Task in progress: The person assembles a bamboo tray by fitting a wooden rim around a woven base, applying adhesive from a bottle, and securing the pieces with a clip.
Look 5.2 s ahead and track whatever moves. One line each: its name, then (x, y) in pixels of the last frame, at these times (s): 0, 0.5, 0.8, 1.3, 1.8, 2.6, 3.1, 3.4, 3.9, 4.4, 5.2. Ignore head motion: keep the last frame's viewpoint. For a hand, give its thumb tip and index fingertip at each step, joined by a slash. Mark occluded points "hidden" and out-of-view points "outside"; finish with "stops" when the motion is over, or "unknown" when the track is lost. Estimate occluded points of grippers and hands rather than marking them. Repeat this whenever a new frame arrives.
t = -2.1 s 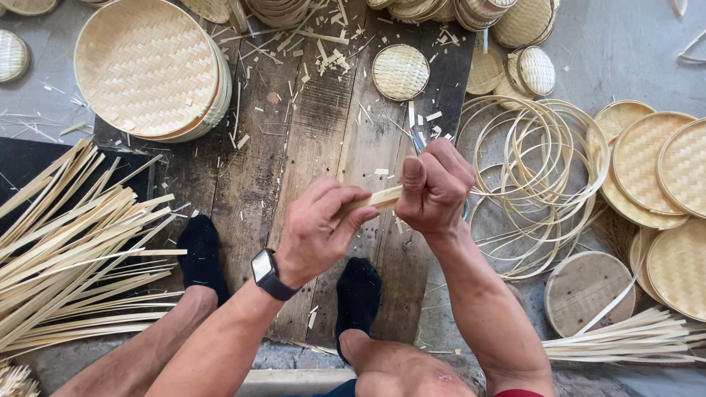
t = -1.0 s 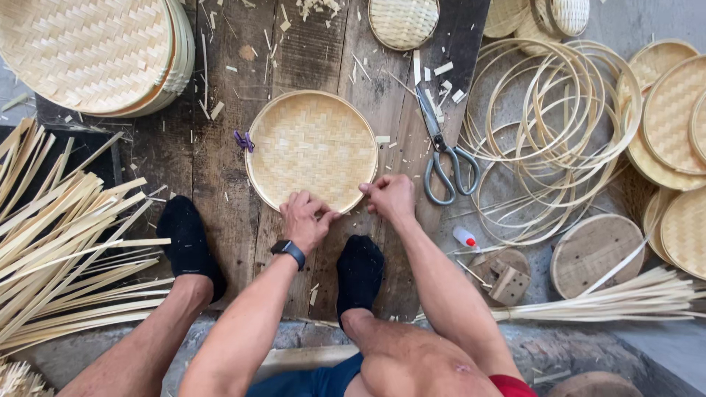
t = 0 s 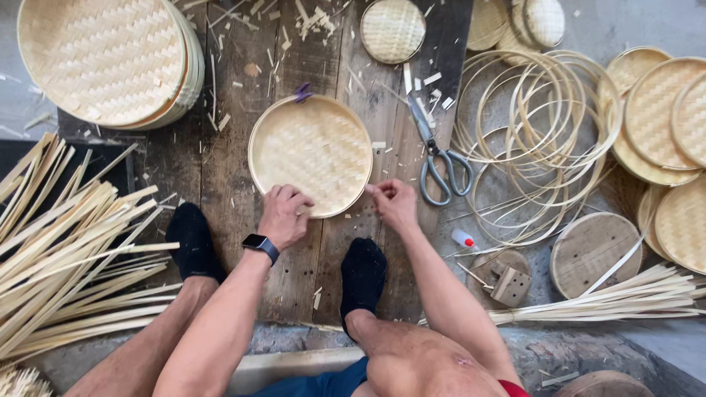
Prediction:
woven bamboo tray: (310, 156) (312, 151) (304, 151) (292, 133) (285, 142) (279, 142) (259, 134) (259, 147) (279, 159) (290, 163) (317, 125)
purple clip: (302, 94) (302, 94) (302, 94) (302, 94) (361, 153) (366, 167) (390, 130) stops
glue bottle with red cap: (462, 238) (462, 238) (462, 238) (462, 238) (462, 238) (462, 238) (462, 238) (462, 238) (462, 238) (462, 238) (435, 215)
left hand: (316, 212)/(314, 205) (330, 211)/(326, 209) (318, 219)/(317, 205) (328, 209)/(317, 210) (322, 219)/(327, 204) (303, 218)/(309, 213) (310, 215)/(300, 214) (312, 217)/(303, 217) (235, 169)/(217, 157) (231, 166)/(227, 160) (298, 171)/(284, 141)
right hand: (363, 187)/(373, 193) (358, 189)/(371, 191) (365, 190)/(371, 172) (341, 198)/(351, 192) (375, 181)/(357, 158) (362, 175)/(361, 154) (328, 202)/(330, 193) (329, 202)/(326, 181) (344, 186)/(356, 186) (360, 191)/(366, 194) (423, 217)/(437, 204)

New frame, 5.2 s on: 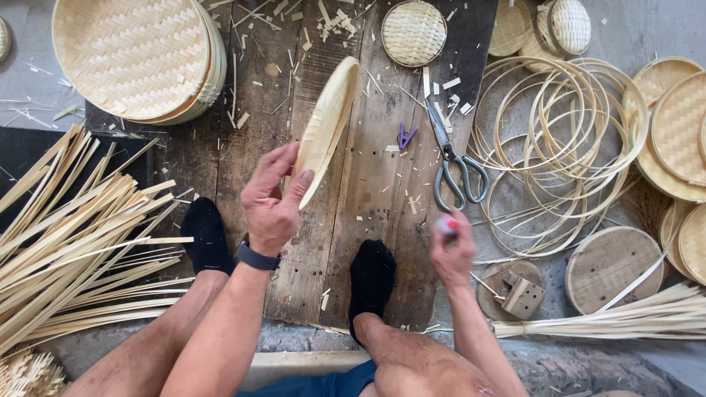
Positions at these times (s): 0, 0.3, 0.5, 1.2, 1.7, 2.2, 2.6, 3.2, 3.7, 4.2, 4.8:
woven bamboo tray: (325, 130) (330, 119) (324, 121) (323, 132) (363, 191) (642, 301) outside outside outside hidden hidden
woven bamboo tray: (130, 53) (130, 53) (130, 53) (130, 53) (130, 53) (130, 53) (147, 63) (166, 63) (153, 68) (123, 61) (313, 174)
glue bottle with red cap: (447, 225) (358, 181) (351, 177) (457, 216) (485, 257) stops
thin bamboo rim hoop: hidden hidden hidden hidden hidden hidden hidden hidden (495, 202) (365, 241) (466, 219)
left hand: (310, 174)/(298, 145) (321, 179)/(308, 148) (318, 181)/(304, 149) (294, 168)/(281, 146) (286, 185)/(287, 169) (315, 193)/(304, 171) (198, 131)/(184, 114) (183, 129)/(176, 122) (196, 132)/(192, 122) (175, 111)/(171, 108) (313, 240)/(313, 241)
right hand: (435, 228)/(450, 215) (356, 189)/(358, 168) (349, 182)/(351, 163) (446, 220)/(466, 211) (487, 255)/(506, 260) (567, 248)/(549, 231) (567, 230)/(560, 224) (564, 191)/(578, 181) (539, 213)/(550, 201) (403, 245)/(423, 230) (530, 226)/(530, 227)

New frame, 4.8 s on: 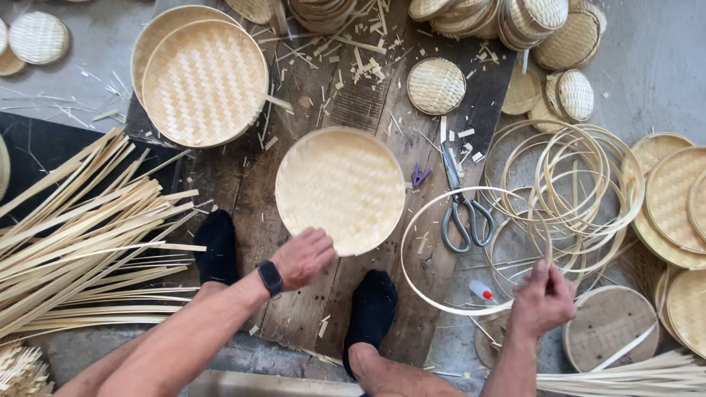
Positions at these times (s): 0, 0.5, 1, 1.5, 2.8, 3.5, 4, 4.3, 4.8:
woven bamboo tray: (340, 191) (341, 221) (335, 225) (333, 230) (334, 220) (330, 208) (329, 213) (332, 213) (336, 211)
purple clip: (419, 175) (419, 175) (419, 175) (419, 175) (404, 190) (282, 172) stops
thin bamboo rim hoop: (474, 251) (354, 255) (335, 233) (333, 232) (334, 222) (330, 211) (329, 212) (332, 213) (336, 210)
left hand: (328, 255)/(328, 256) (301, 194)/(295, 191) (323, 184)/(329, 168) (327, 182)/(329, 172) (326, 170)/(324, 166) (325, 167)/(323, 155) (300, 263)/(288, 254) (304, 264)/(292, 254) (305, 268)/(293, 251)
right hand: (534, 262)/(534, 263) (384, 199)/(390, 197) (347, 179)/(353, 176) (343, 181)/(351, 172) (398, 196)/(402, 179) (346, 234)/(352, 209) (349, 272)/(349, 266) (354, 270)/(350, 267) (352, 271)/(357, 258)

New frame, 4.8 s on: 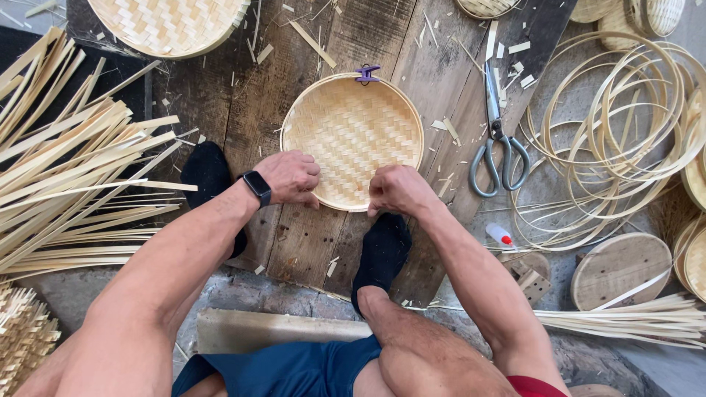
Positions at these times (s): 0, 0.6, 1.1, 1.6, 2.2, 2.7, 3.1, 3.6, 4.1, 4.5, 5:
woven bamboo tray: (352, 141) (357, 125) (356, 120) (352, 130) (345, 125) (354, 130) stops
thin bamboo rim hoop: (352, 141) (357, 125) (356, 120) (352, 130) (345, 125) (354, 130) stops
left hand: (315, 208)/(301, 188) (322, 187)/(318, 182) (325, 184)/(320, 179) (323, 199)/(315, 187) (331, 196)/(317, 185) (335, 195)/(321, 185) (334, 193)/(321, 184) (334, 194)/(322, 183) (335, 193)/(324, 184) (334, 201)/(327, 193) (334, 195)/(327, 188)
right hand: (369, 213)/(375, 198) (380, 197)/(380, 188) (363, 191)/(374, 185) (378, 200)/(375, 196) (335, 51)/(363, 49) (315, 80)/(341, 60) (369, 66)/(386, 68) (410, 86)/(419, 92) (365, 195)/(371, 185) (363, 205)/(371, 188) (352, 200)/(350, 195)

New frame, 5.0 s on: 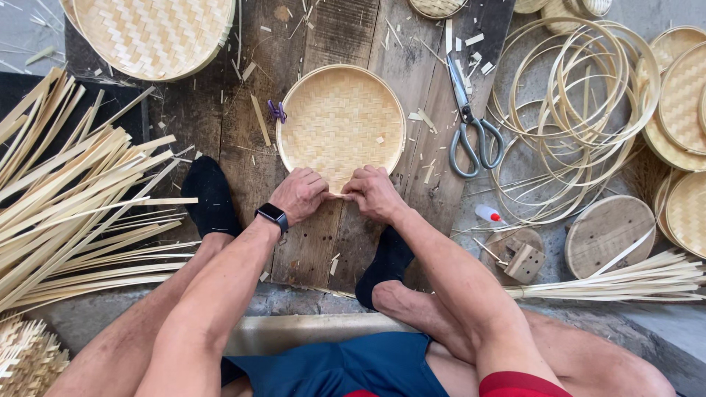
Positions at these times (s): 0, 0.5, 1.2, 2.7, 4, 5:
woven bamboo tray: (341, 130) (340, 128) (333, 126) (338, 123) (369, 195) (343, 102)
thin bamboo rim hoop: (341, 130) (340, 128) (333, 126) (338, 123) (373, 185) (343, 102)
left hand: (331, 196)/(323, 190) (330, 195)/(320, 188) (320, 192)/(314, 187) (300, 168)/(288, 172) (359, 202)/(363, 170) (343, 175)/(341, 169)
right hand: (348, 198)/(346, 195) (348, 201)/(352, 191) (342, 198)/(340, 190) (312, 192)/(332, 186) (389, 188)/(394, 180) (370, 170)/(376, 157)

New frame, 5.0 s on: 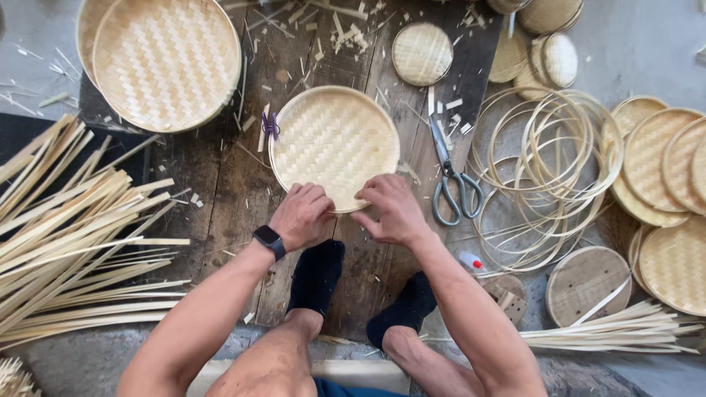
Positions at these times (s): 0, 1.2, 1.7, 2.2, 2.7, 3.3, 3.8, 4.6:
woven bamboo tray: (334, 149) (326, 149) (330, 153) (317, 151) (313, 154) (321, 155) (321, 158) (324, 152)
purple clip: (270, 126) (270, 126) (270, 126) (270, 126) (270, 126) (270, 126) (362, 202) hidden
thin bamboo rim hoop: (334, 149) (326, 149) (330, 153) (317, 151) (313, 154) (321, 155) (321, 158) (324, 152)
left hand: (333, 213)/(331, 208) (333, 213)/(330, 206) (324, 218)/(320, 209) (304, 182)/(293, 167) (340, 213)/(332, 211) (338, 216)/(330, 213) (336, 216)/(336, 212) (344, 216)/(338, 212)
right hand: (356, 210)/(362, 198) (361, 208)/(365, 194) (349, 213)/(360, 205) (371, 191)/(377, 194) (362, 180)/(371, 187) (371, 182)/(383, 188) (365, 211)/(358, 198) (380, 190)/(390, 190)

